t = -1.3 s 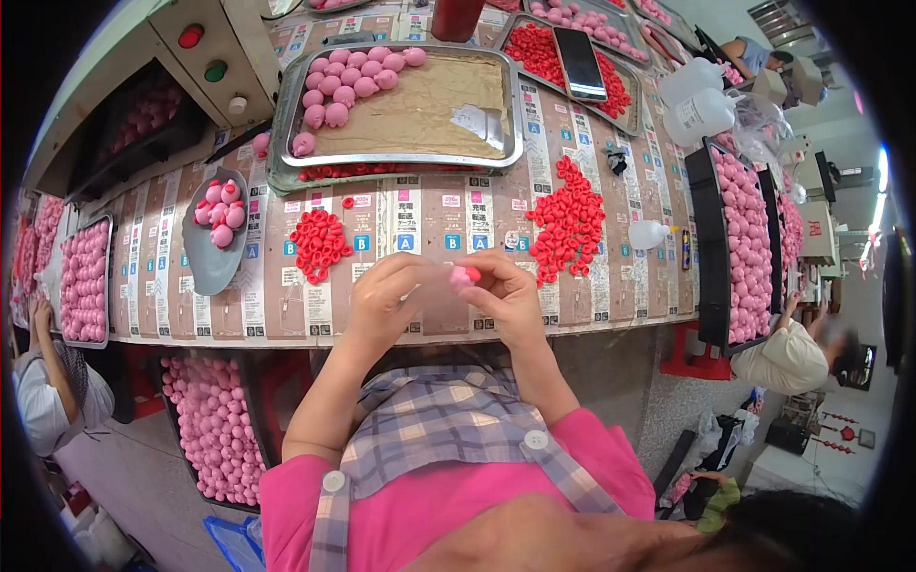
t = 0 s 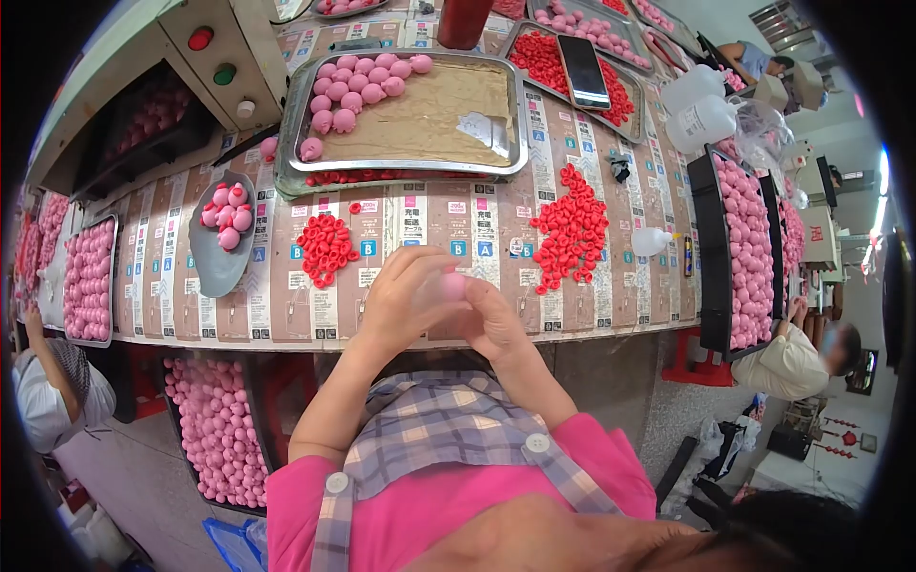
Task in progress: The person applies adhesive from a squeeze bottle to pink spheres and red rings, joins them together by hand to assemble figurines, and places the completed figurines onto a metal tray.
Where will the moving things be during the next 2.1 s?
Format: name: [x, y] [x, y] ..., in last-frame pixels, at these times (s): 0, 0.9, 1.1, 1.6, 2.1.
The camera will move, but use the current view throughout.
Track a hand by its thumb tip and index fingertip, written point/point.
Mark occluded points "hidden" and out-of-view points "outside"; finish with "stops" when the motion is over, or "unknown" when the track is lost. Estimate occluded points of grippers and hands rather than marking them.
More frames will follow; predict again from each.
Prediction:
pink sphere figurine with red ring: [452, 286] [214, 240] stops
left hand: [463, 306]/[451, 264] [240, 244]/[219, 229] [244, 251]/[226, 235] [263, 204]/[255, 187] [354, 211]/[352, 205]
right hand: [473, 279]/[441, 280] [463, 267]/[449, 259] [456, 269]/[443, 261] [454, 275]/[447, 264] [455, 277]/[451, 271]

